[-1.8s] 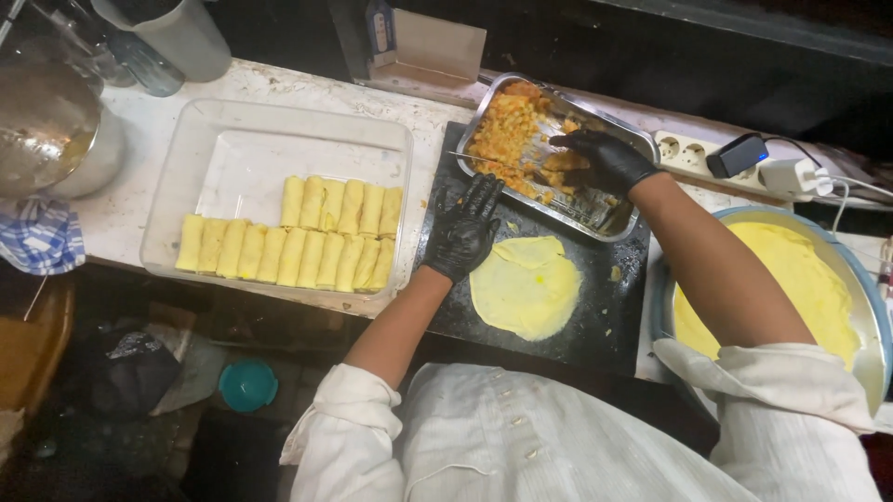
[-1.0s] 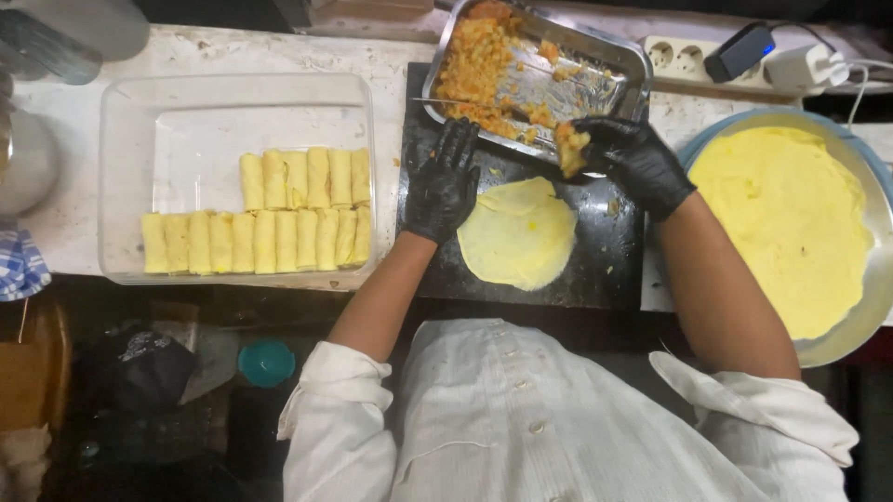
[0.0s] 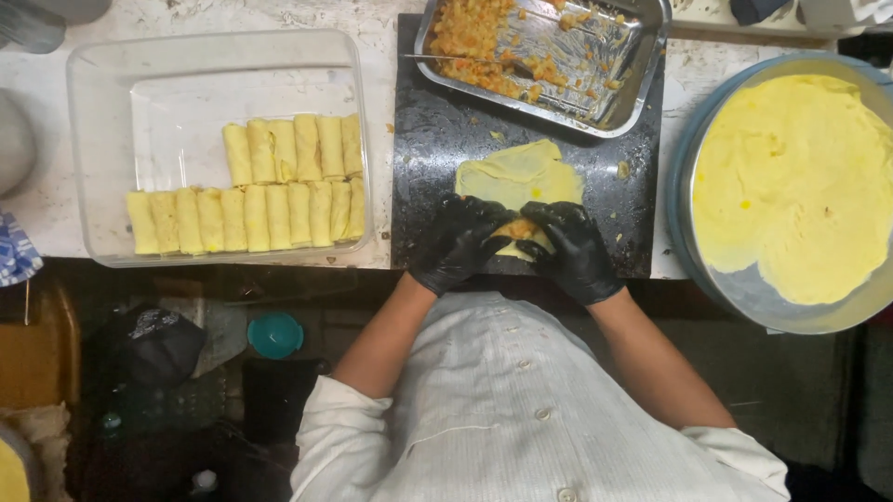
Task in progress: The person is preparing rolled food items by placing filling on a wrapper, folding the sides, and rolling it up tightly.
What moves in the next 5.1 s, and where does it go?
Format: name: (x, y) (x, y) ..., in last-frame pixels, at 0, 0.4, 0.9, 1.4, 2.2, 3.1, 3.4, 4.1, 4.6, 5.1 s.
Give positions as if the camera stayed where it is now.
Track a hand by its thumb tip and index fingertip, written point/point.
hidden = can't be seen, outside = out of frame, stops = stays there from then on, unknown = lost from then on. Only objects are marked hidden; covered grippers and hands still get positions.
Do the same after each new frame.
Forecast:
portion of orange filling: (518, 230) (529, 232) (538, 235) (513, 231) (515, 226) (515, 226) (515, 226) hidden hidden hidden
left hand: (511, 240)/(515, 209) (526, 243)/(528, 208) (533, 243)/(535, 230) (501, 246)/(504, 212) (478, 229)/(494, 214) (501, 240)/(488, 222) (497, 242)/(489, 224) (493, 198)/(496, 182) (503, 225)/(513, 198) (470, 231)/(473, 206)
right hand: (520, 248)/(530, 215) (530, 244)/(537, 220) (542, 240)/(550, 222) (641, 145)/(656, 137) (533, 242)/(541, 236) (522, 249)/(539, 230) (526, 241)/(538, 229) (532, 216)/(537, 199) (532, 229)/(535, 206) (559, 238)/(567, 217)

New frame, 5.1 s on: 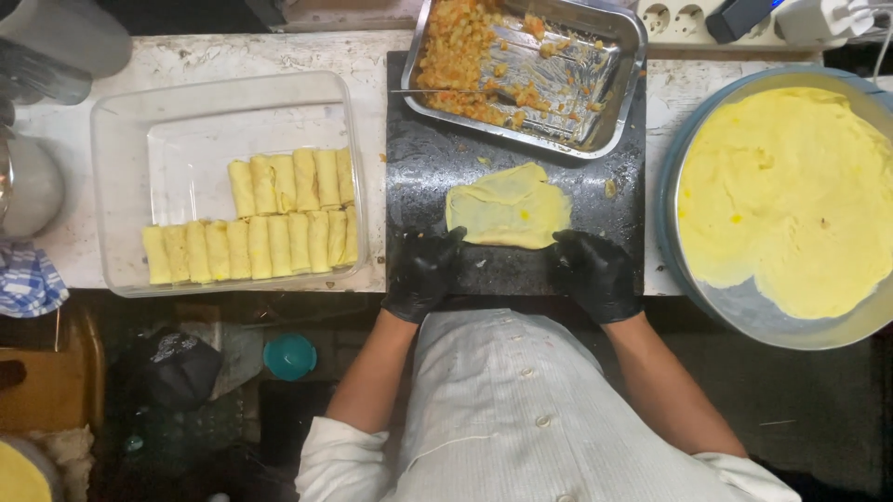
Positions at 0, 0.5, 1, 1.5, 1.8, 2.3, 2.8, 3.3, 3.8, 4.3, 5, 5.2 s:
thin yellow wrapper: (508, 209) (506, 203) (496, 202) (499, 214) (500, 209) (508, 207) (508, 203) (510, 197) stops
left hand: (462, 254)/(464, 231) (503, 246)/(497, 224) (505, 257)/(502, 232) (499, 258)/(497, 241) (502, 261)/(502, 248) (495, 260)/(504, 242) (498, 227)/(506, 209) (499, 233)/(494, 199) (500, 218)/(500, 191) (506, 194)/(497, 178) (506, 208)/(507, 188) (505, 211)/(505, 187)
right hand: (549, 260)/(555, 239) (514, 263)/(509, 248) (492, 215)/(501, 186) (515, 184)/(511, 167) (509, 235)/(506, 215) (503, 263)/(504, 225) (510, 242)/(510, 218) (514, 239)/(522, 207) (517, 206)/(520, 195) (521, 202)/(525, 187) (518, 212)/(519, 175) (531, 215)/(534, 177)

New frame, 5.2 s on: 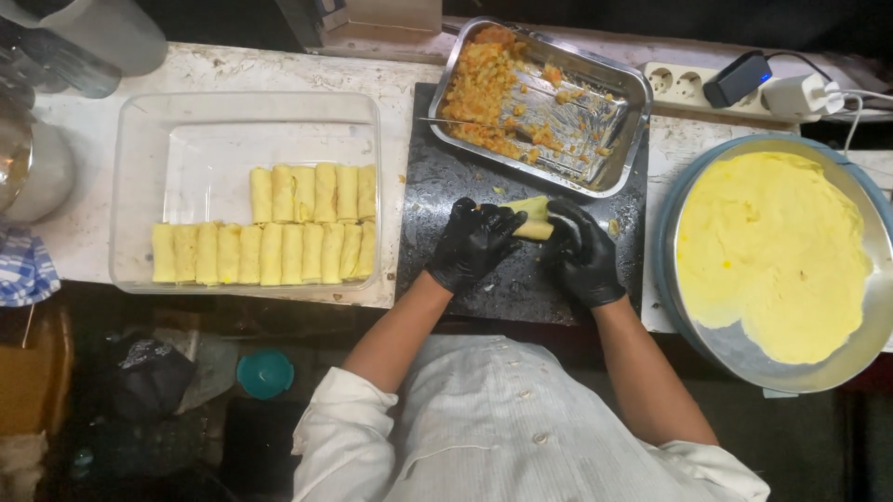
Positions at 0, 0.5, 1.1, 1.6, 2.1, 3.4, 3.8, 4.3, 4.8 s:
thin yellow wrapper: (530, 219) (532, 219) (535, 220) (531, 221) (529, 218) (523, 202) (523, 232) (304, 225) (228, 199)
left hand: (520, 238)/(523, 215) (517, 236)/(522, 215) (517, 237)/(523, 215) (517, 235)/(523, 214) (519, 228)/(519, 207) (521, 210)/(523, 186) (512, 235)/(506, 219) (288, 254)/(286, 229) (234, 221)/(208, 192)
right hand: (547, 244)/(553, 208) (527, 257)/(551, 201) (525, 260)/(574, 204) (524, 259)/(547, 203) (533, 237)/(553, 196) (520, 219)/(517, 189) (523, 252)/(511, 224) (292, 248)/(256, 222) (193, 197)/(169, 205)

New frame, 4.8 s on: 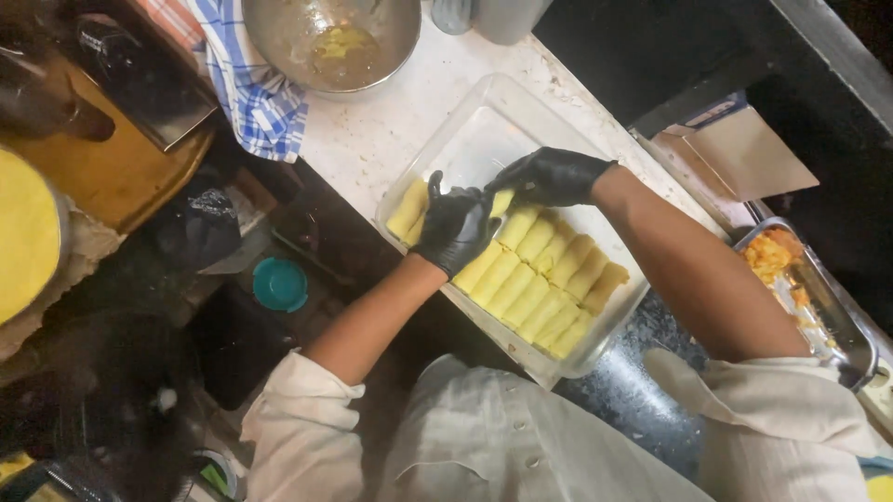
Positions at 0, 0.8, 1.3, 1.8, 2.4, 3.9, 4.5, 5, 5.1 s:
left hand: (493, 226)/(493, 188) (506, 224)/(496, 210) (498, 206)/(490, 203) (674, 449)/(691, 442) outside outside outside outside outside
right hand: (512, 204)/(486, 193) (518, 202)/(506, 186) (649, 288)/(658, 249) outside outside outside outside outside outside

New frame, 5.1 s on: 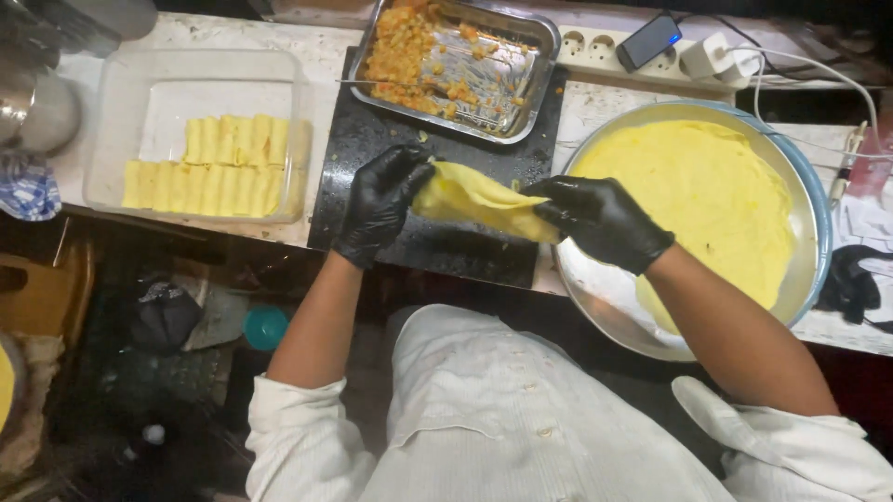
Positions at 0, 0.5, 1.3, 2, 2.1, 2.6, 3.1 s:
thin yellow wrapper: (483, 201) (406, 201) (390, 193) stops
metal spoon: (391, 85) (391, 85) (391, 85) (391, 85) (391, 85) (413, 2) outside
left hand: (435, 168)/(426, 154) (377, 142)/(376, 135) (361, 218)/(357, 178) (349, 217)/(342, 189) (350, 217)/(343, 188) (357, 224)/(354, 204) (353, 223)/(349, 203)
right hand: (535, 208)/(524, 190) (439, 173)/(441, 164) (407, 184)/(406, 175) (400, 92)/(404, 84) (406, 92)/(410, 85) (445, 48)/(445, 34) (346, 77)/(342, 58)

